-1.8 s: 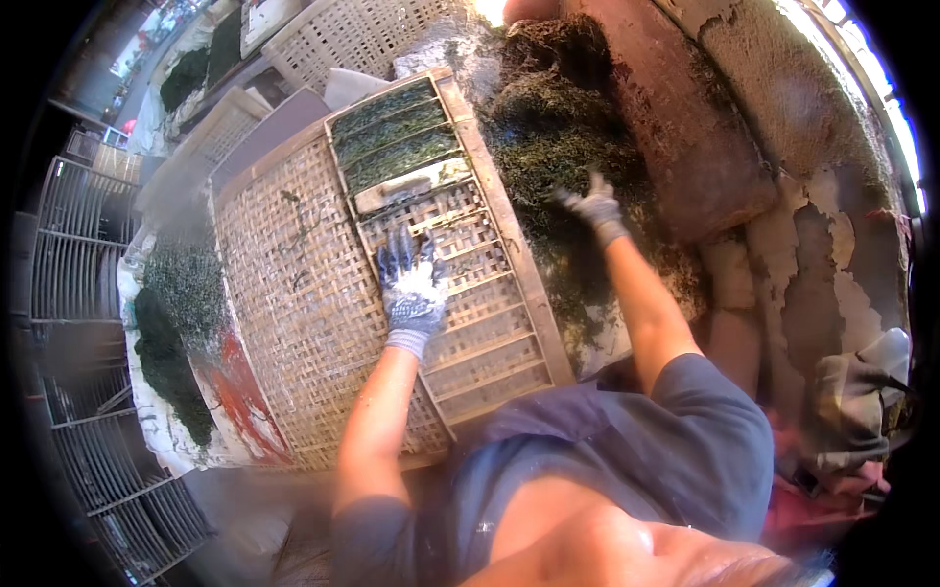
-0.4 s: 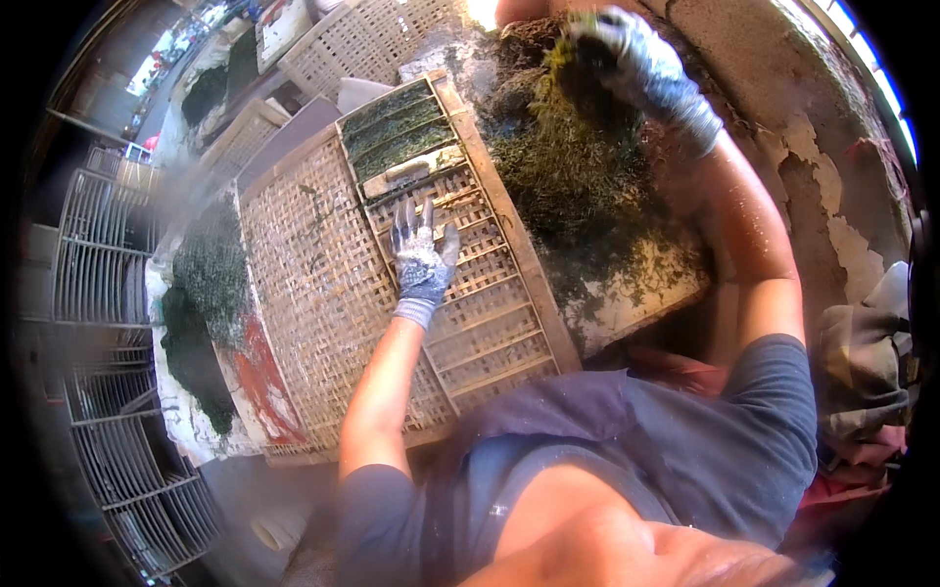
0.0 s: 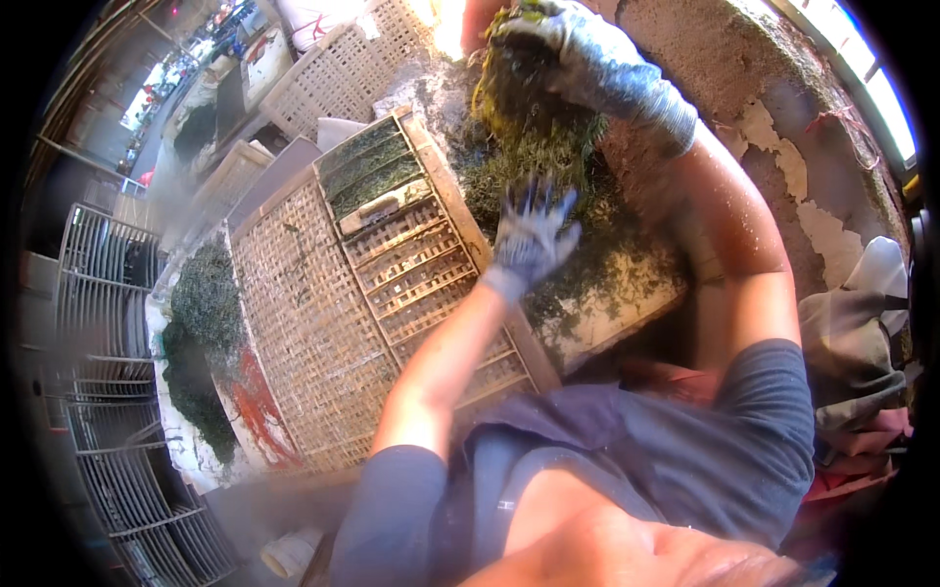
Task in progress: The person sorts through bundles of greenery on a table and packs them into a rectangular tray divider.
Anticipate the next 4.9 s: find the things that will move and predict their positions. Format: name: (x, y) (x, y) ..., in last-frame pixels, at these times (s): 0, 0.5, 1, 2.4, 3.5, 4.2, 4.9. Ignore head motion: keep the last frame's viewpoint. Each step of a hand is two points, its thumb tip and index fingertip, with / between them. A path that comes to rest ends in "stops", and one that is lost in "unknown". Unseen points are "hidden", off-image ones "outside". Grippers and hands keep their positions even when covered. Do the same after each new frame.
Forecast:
bunch of long green strands: (520, 88) (554, 175) (539, 208) (385, 231) (383, 239) (374, 241) (394, 225)
handful of chopped greens: hidden hidden hidden hidden hidden (203, 383) (282, 267)
left hand: (574, 226)/(569, 185) (547, 221)/(558, 214) (540, 170)/(557, 179) (324, 270)/(324, 260) (246, 375)/(238, 387) (221, 369)/(220, 369) (354, 242)/(341, 230)
right hand: (536, 60)/(505, 29) (559, 145)/(533, 113) (544, 245)/(533, 202) (428, 193)/(424, 182) (399, 250)/(396, 239) (395, 252)/(387, 239) (351, 258)/(355, 234)

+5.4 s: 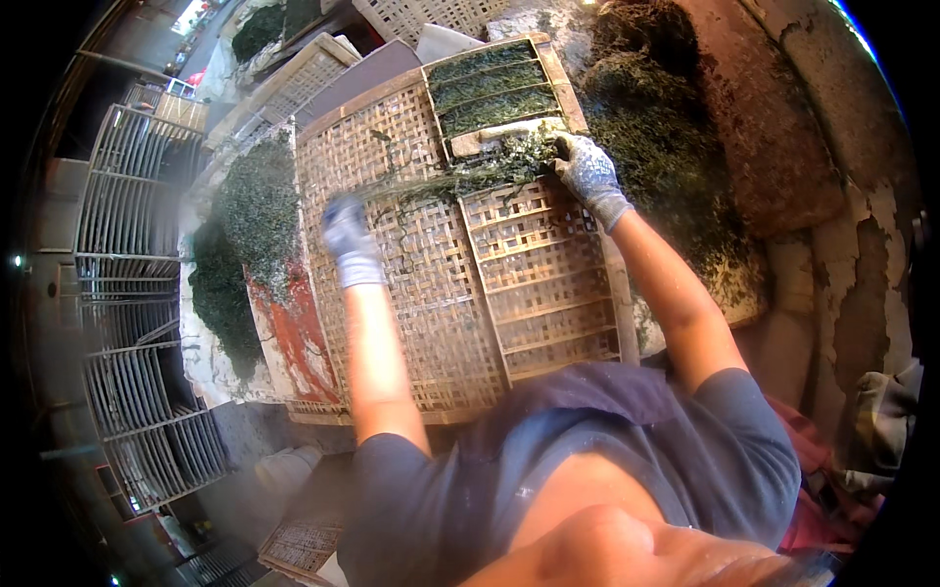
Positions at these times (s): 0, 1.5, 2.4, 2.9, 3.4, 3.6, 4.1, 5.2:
bunch of long green strands: (485, 176) (507, 164) (503, 166) (485, 172) (501, 170) (475, 174) (487, 176) (490, 166)
left hand: (347, 198)/(340, 195) (506, 196)/(505, 158) (571, 199)/(557, 185) (562, 196)/(555, 176) (467, 210)/(463, 192) (512, 196)/(505, 168) (445, 235)/(429, 212) (512, 204)/(509, 188)
right hand: (553, 156)/(559, 142) (554, 180)/(546, 159) (458, 203)/(450, 194) (537, 163)/(531, 140) (598, 166)/(591, 152) (524, 157)/(517, 150) (543, 192)/(538, 187) (523, 164)/(504, 149)

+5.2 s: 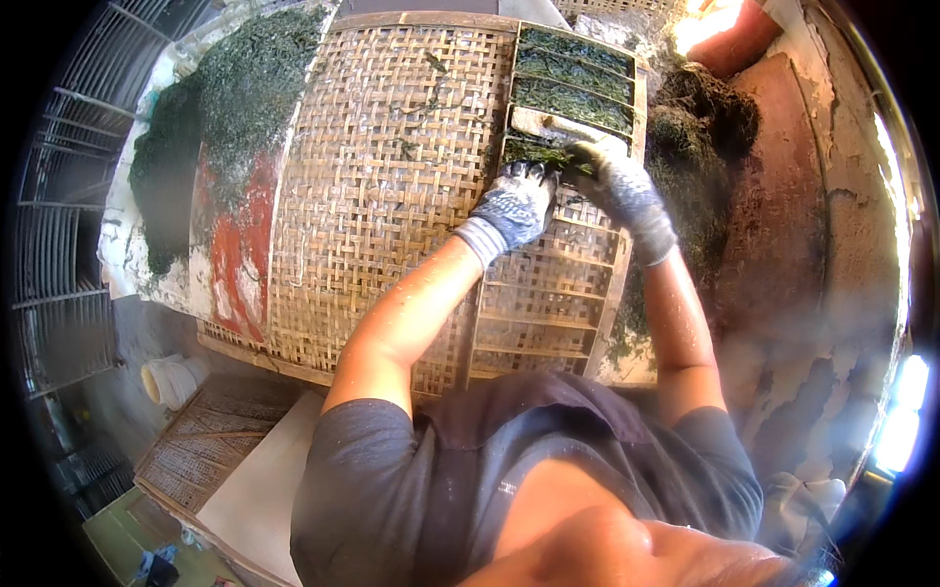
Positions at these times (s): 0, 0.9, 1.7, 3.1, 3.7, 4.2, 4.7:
wooden press block with handle: (566, 129) (566, 129) (560, 135) (582, 171) stops
bunch of long green strands: (546, 154) (564, 165) (569, 169) hidden hidden hidden hidden
bunch of long green strands: hidden hidden hidden hidden (662, 255) (759, 220) (838, 188)
left hand: (547, 202)/(549, 183) (536, 190)/(550, 148) (541, 192)/(550, 149) (520, 231)/(528, 188) (533, 226)/(536, 184) (539, 223)/(544, 183) (553, 220)/(557, 179)
right hand: (583, 171)/(572, 148) (595, 180)/(583, 160) (581, 142)/(580, 137) (647, 204)/(654, 190) (664, 256)/(676, 235) (780, 221)/(787, 206) (844, 209)/(852, 191)

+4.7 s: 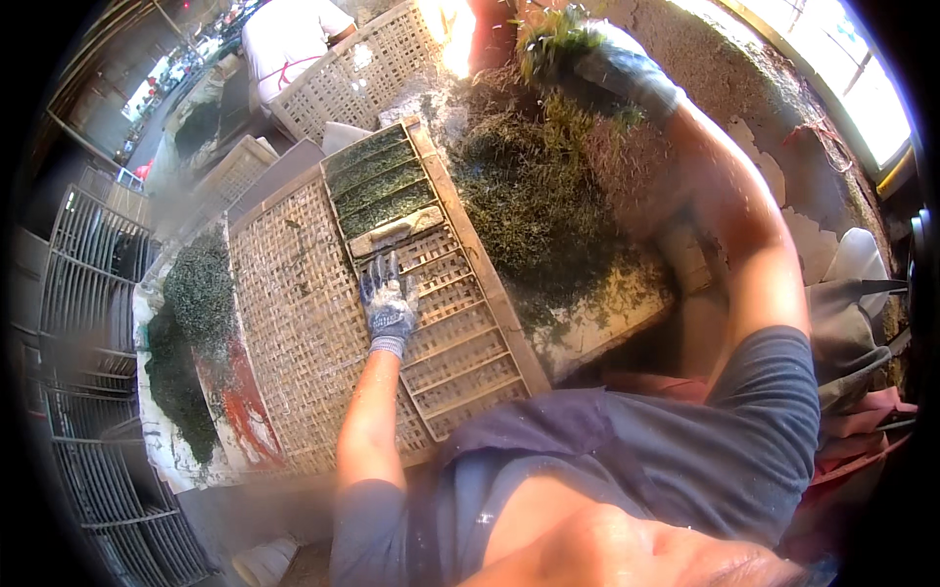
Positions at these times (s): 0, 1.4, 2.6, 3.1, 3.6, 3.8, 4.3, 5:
bunch of long green strands: (555, 47) (549, 65) (549, 185) (541, 95) (471, 281) (388, 261) (418, 252) (392, 268)
left hand: (417, 275)/(397, 247) (600, 236)/(587, 181) (569, 149)/(563, 152) outside/(528, 4) (430, 298)/(443, 302) (319, 286)/(320, 281) (418, 281)/(407, 253) (234, 416)/(235, 430)
right hand: (575, 52)/(571, 32) (551, 47)/(538, 10) (528, 230)/(523, 191) (573, 252)/(571, 244) (511, 253)/(505, 220) (456, 225)/(451, 211) (513, 195)/(520, 206) (413, 260)/(418, 250)

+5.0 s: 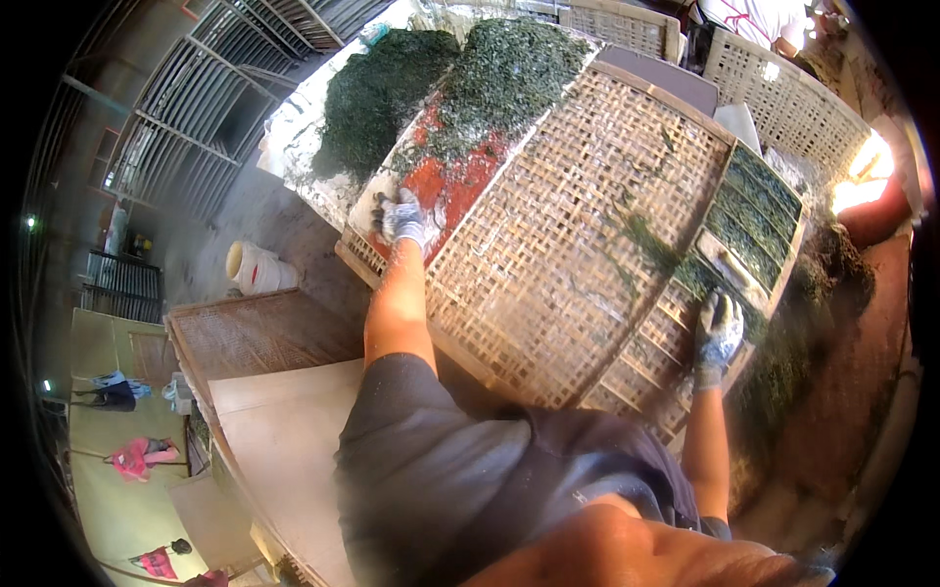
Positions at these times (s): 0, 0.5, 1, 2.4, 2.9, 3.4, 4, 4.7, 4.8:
bunch of long green strands: (693, 276) (704, 284) (707, 285) (711, 288) (720, 290) (700, 280) (696, 275) (721, 292) (711, 285)
handful of chopped greens: hidden (468, 110) (441, 88) (730, 298) (737, 299) (727, 294) stops
left hand: (414, 180)/(397, 188) (470, 117)/(457, 107) (443, 87)/(439, 82) (681, 303)/(699, 278) (700, 315)/(718, 291) (720, 337)/(734, 319) (715, 338)/(721, 327) (655, 269)/(671, 244) (647, 274)/(659, 245)
right hand: (714, 298)/(720, 294) (719, 304)/(724, 300) (723, 309)/(729, 307) (711, 335)/(729, 310) (710, 335)/(724, 306) (743, 331)/(753, 317) (739, 303)/(734, 291) (675, 295)/(674, 270) (700, 319)/(695, 302)

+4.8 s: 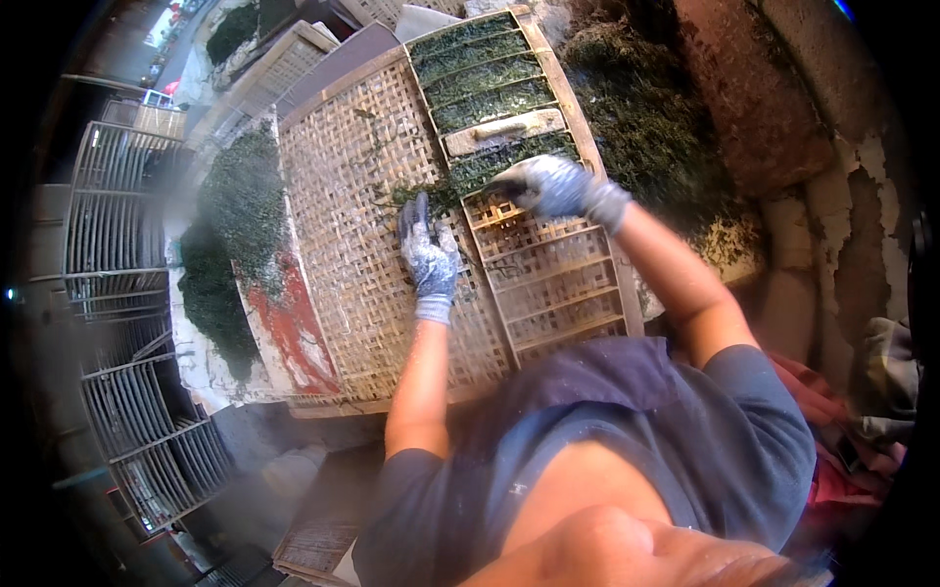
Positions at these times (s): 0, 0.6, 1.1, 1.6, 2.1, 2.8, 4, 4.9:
bunch of long green strands: (496, 164) (495, 163) (488, 171) (458, 198) (502, 161) (505, 163) (504, 160) (514, 168)
left hand: (444, 219)/(426, 193) (493, 198)/(491, 177) (513, 245)/(509, 225) (525, 193)/(519, 179) (512, 195)/(511, 181) (483, 200)/(489, 171) (521, 191)/(516, 169) (509, 192)/(493, 158)
right hand: (515, 199)/(500, 190) (546, 173)/(525, 170) (537, 190)/(510, 189) (466, 197)/(455, 187) (550, 147)/(532, 135) (539, 170)/(524, 147) (557, 140)/(541, 132) (523, 148)/(512, 134)

